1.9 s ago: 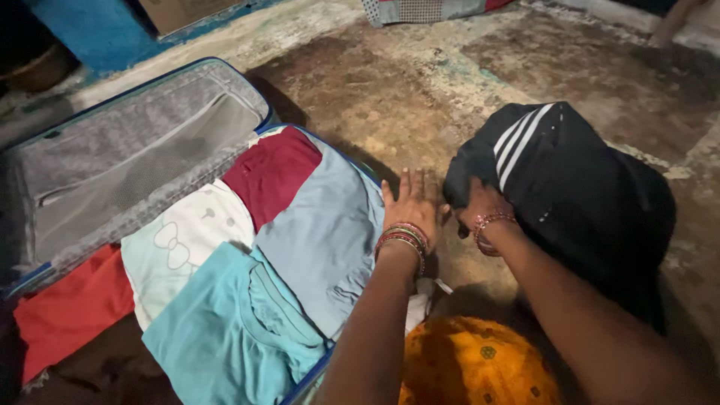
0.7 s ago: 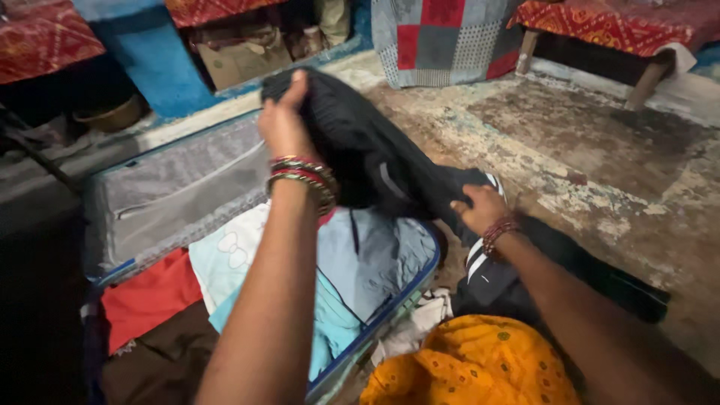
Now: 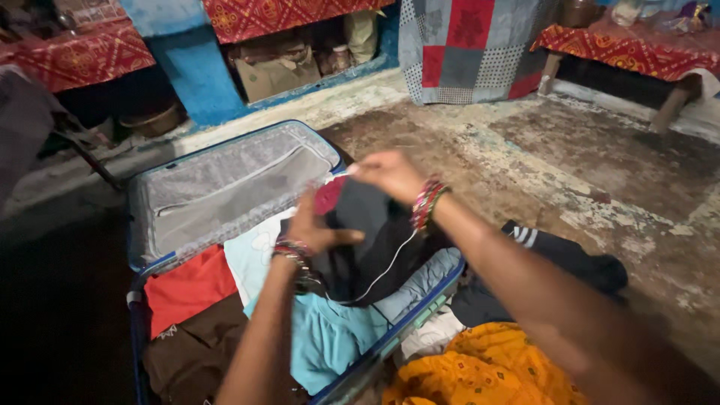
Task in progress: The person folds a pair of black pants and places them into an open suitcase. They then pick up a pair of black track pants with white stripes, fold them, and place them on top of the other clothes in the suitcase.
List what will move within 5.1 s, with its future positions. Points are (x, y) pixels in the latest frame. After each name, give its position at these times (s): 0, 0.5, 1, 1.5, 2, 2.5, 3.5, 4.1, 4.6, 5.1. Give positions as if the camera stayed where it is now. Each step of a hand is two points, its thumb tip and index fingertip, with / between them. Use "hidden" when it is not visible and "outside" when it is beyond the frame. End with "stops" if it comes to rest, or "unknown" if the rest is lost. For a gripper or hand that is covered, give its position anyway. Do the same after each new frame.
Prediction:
black pants with thin white piping: (366, 242) (369, 239) (364, 231) (293, 194) (274, 240) (324, 261) (334, 268) (336, 246) (308, 279) (306, 289)
black track pants with three white stripes: (540, 270) (540, 270) (510, 270) (474, 298) (474, 298) (474, 298) (492, 238) (418, 280) stops
left hand: (354, 237)/(311, 184) (345, 224)/(337, 214) (335, 216)/(330, 205) (223, 174)/(224, 162) (193, 216)/(175, 203) (314, 195)/(297, 166) (331, 212)/(309, 191) (297, 246)/(263, 203) (213, 288)/(188, 308) (249, 253)/(250, 251)
right hand: (353, 170)/(356, 174) (480, 259)/(486, 251) (483, 191)/(480, 165) (373, 171)/(365, 152) (411, 172)/(410, 163) (446, 221)/(430, 183) (493, 175)/(505, 170) (383, 169)/(381, 156) (317, 234)/(305, 216) (269, 261)/(234, 235)

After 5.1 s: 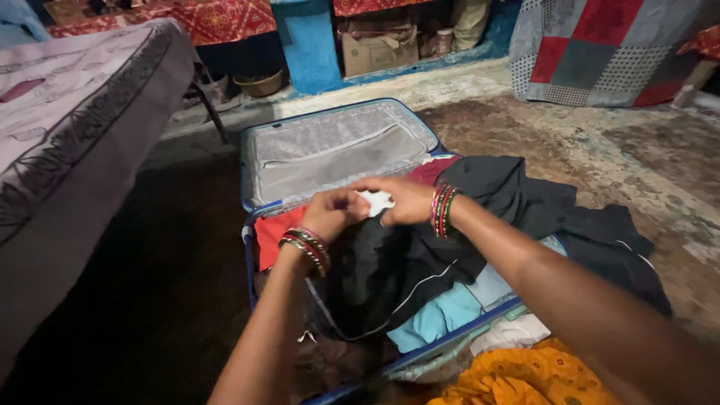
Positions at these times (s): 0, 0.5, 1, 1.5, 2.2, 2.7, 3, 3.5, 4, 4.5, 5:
black pants with thin white piping: (411, 256) (412, 237) (405, 244) (395, 255) (374, 226) (335, 124) (363, 193) (373, 233) (371, 219) (373, 216) (376, 240)
left hand: (362, 211)/(362, 210) (349, 244)/(331, 224) (292, 184)/(297, 164) (283, 191)/(290, 174) (206, 152)/(215, 132) (142, 73)/(122, 46) (225, 165)/(203, 136) (249, 189)/(236, 176) (231, 197)/(230, 188) (252, 171)/(230, 160) (200, 226)/(207, 204)
right hand: (383, 221)/(356, 191) (423, 168)/(415, 155) (422, 232)/(417, 204) (402, 182)/(385, 159) (427, 205)/(425, 184) outside (435, 97)/(447, 73) (452, 127)/(445, 107) (495, 97)/(468, 59) (430, 110)/(428, 79) (511, 112)/(467, 108)

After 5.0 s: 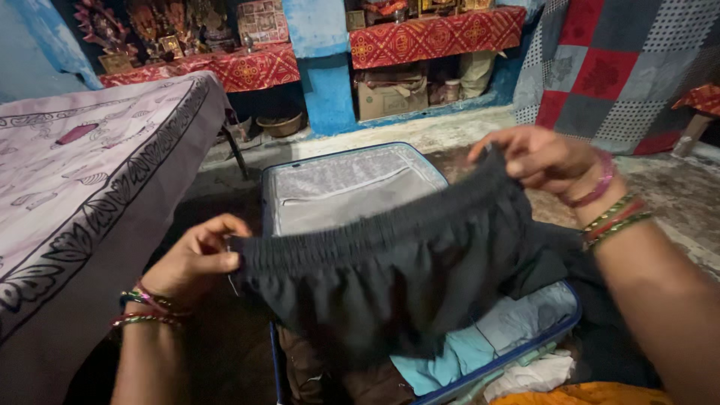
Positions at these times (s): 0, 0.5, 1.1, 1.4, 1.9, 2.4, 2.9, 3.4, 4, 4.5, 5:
black pants with thin white piping: (394, 276) (398, 265) (400, 268) (396, 285) (377, 232) (383, 167) (375, 275) (380, 267) (364, 236) (378, 236) (400, 138)
left hand: (241, 260)/(246, 240) (348, 175)/(318, 165) (340, 172)/(344, 176) (334, 169)/(343, 197) (334, 184)/(340, 141) (264, 129)/(260, 110) (261, 274)/(251, 281) (279, 216)/(270, 215) (239, 142)/(231, 153) (235, 133)/(226, 147) (218, 133)/(220, 142)
right hand: (509, 168)/(472, 161) (370, 174)/(376, 146) (379, 188)/(378, 137) (353, 239)/(334, 189) (402, 228)/(394, 201) (463, 168)/(456, 174) (403, 230)/(397, 210) (348, 263)/(340, 235) (405, 215)/(398, 199) (362, 276)/(369, 262) (466, 100)/(470, 93)

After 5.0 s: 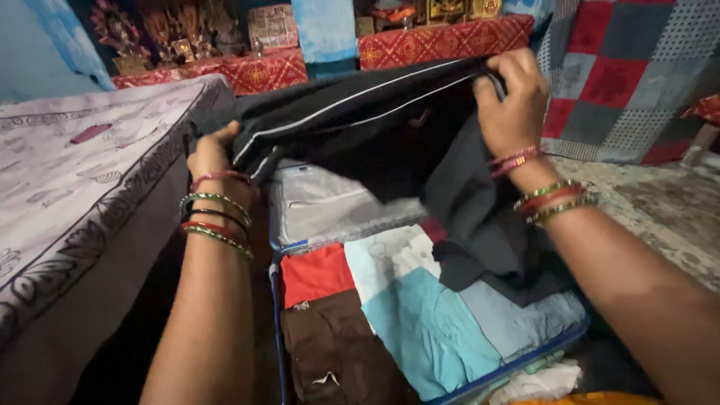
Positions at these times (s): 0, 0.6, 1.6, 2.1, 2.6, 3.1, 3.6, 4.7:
black pants with thin white piping: (411, 135) (415, 235) (414, 242) (390, 245) (370, 247) (370, 219) (385, 203) (445, 230)
left hand: (236, 130)/(237, 139) (278, 242)/(259, 251) (348, 181)/(350, 167) (317, 162)/(317, 149) (293, 154)/(294, 145) (265, 170)/(266, 162) (278, 165)/(283, 153) (396, 214)/(419, 164)
right hand: (475, 98)/(479, 92) (446, 188)/(443, 180) (467, 202)/(464, 179) (447, 238)/(440, 233) (371, 281)/(383, 268) (445, 179)/(443, 184) (472, 130)/(477, 124) (476, 164)/(443, 134)

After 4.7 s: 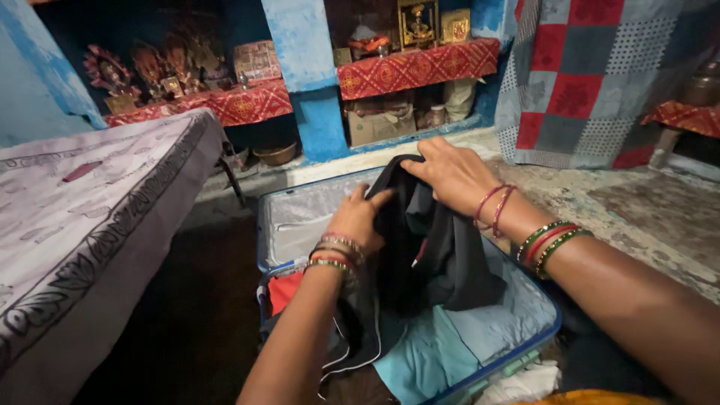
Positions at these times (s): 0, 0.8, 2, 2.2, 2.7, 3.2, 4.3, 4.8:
black pants with thin white piping: (416, 253) (376, 198) (349, 284) (353, 279) (348, 281) (361, 264) (332, 276) (349, 239)
left hand: (371, 241)/(389, 193) (340, 142)/(337, 125) (280, 202)/(275, 179) (285, 193)/(279, 173) (286, 189)/(280, 170) (267, 196)/(264, 182) (267, 199)/(262, 181) (258, 148)/(255, 130)
right hand: (439, 191)/(406, 165) (409, 215)/(408, 207) (421, 240)/(418, 234) (389, 268)/(386, 248) (396, 256)/(390, 247) (420, 230)/(407, 223) (375, 287)/(389, 285) (420, 224)/(423, 211)

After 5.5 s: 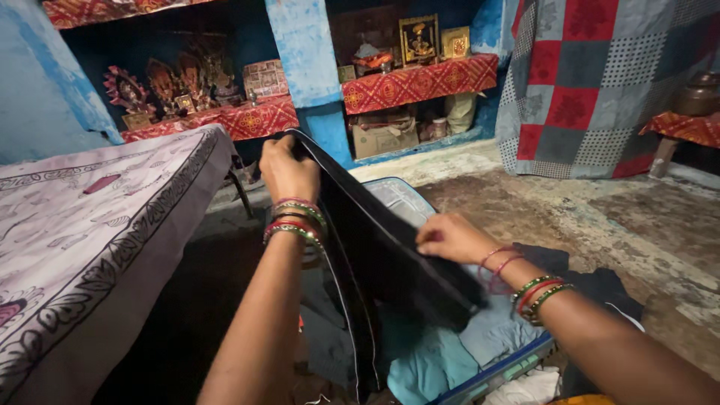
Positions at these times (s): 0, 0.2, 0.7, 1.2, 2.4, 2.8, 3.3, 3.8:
black pants with thin white piping: (366, 253) (369, 274) (370, 266) (369, 247) (384, 244) (365, 150) (396, 311) (403, 304)
left hand: (301, 159)/(294, 139) (318, 159)/(317, 141) (334, 133)/(341, 125) (310, 199)/(299, 169) (289, 143)/(282, 128) (292, 105)/(302, 89) (354, 299)/(360, 292) (376, 271)/(377, 250)
right hand: (421, 242)/(421, 232) (375, 201)/(381, 174) (347, 149)/(349, 133) (386, 146)/(380, 132) (403, 125)/(403, 124) (437, 103)/(431, 90) (462, 296)/(449, 295) (416, 251)/(413, 241)

